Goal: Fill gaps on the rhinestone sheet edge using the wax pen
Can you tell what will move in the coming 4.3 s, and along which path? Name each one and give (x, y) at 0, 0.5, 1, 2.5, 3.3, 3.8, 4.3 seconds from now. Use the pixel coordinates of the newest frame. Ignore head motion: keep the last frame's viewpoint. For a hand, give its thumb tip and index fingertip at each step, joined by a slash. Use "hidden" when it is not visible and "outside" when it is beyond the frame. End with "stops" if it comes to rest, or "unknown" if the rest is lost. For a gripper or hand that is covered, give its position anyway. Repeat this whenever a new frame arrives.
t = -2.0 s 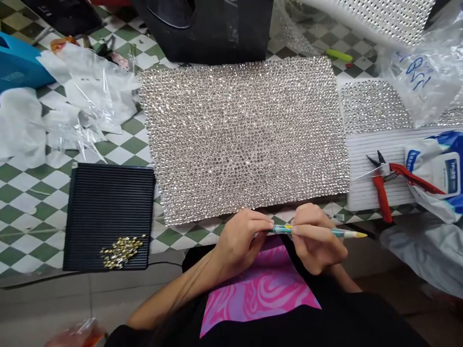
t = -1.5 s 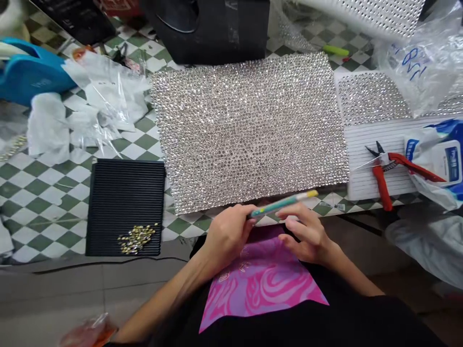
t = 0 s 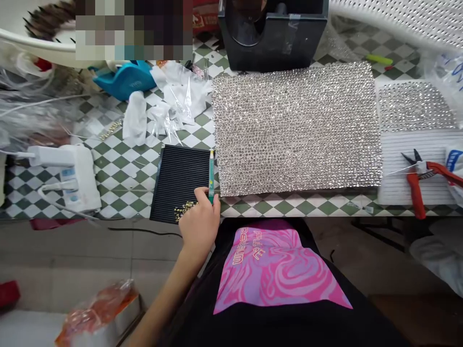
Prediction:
teal wax pen with yellow tip: (211, 175) (210, 174) (200, 153) (194, 138) (184, 157) stops
left hand: (214, 197)/(204, 194) (207, 196)/(199, 194) (201, 175)/(191, 172) (203, 153)/(192, 123) unknown

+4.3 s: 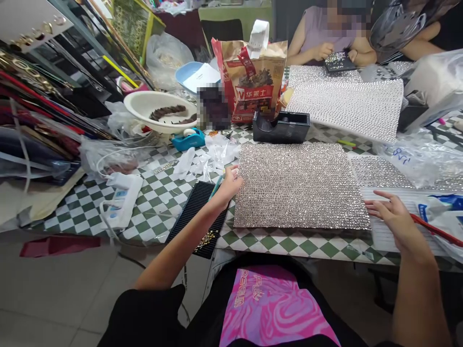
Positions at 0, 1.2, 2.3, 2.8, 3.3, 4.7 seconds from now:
left hand: (245, 181)/(239, 166) (238, 169)/(236, 166) (236, 169)/(239, 163) (243, 170)/(240, 167) stops
right hand: (367, 200)/(374, 194) (369, 197)/(362, 194) stops

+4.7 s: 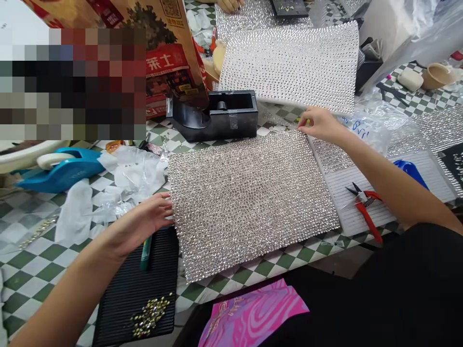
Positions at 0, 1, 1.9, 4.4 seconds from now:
right hand: (298, 129)/(300, 131) (311, 131)/(310, 131) (309, 129)/(308, 128) (257, 288)/(248, 267)

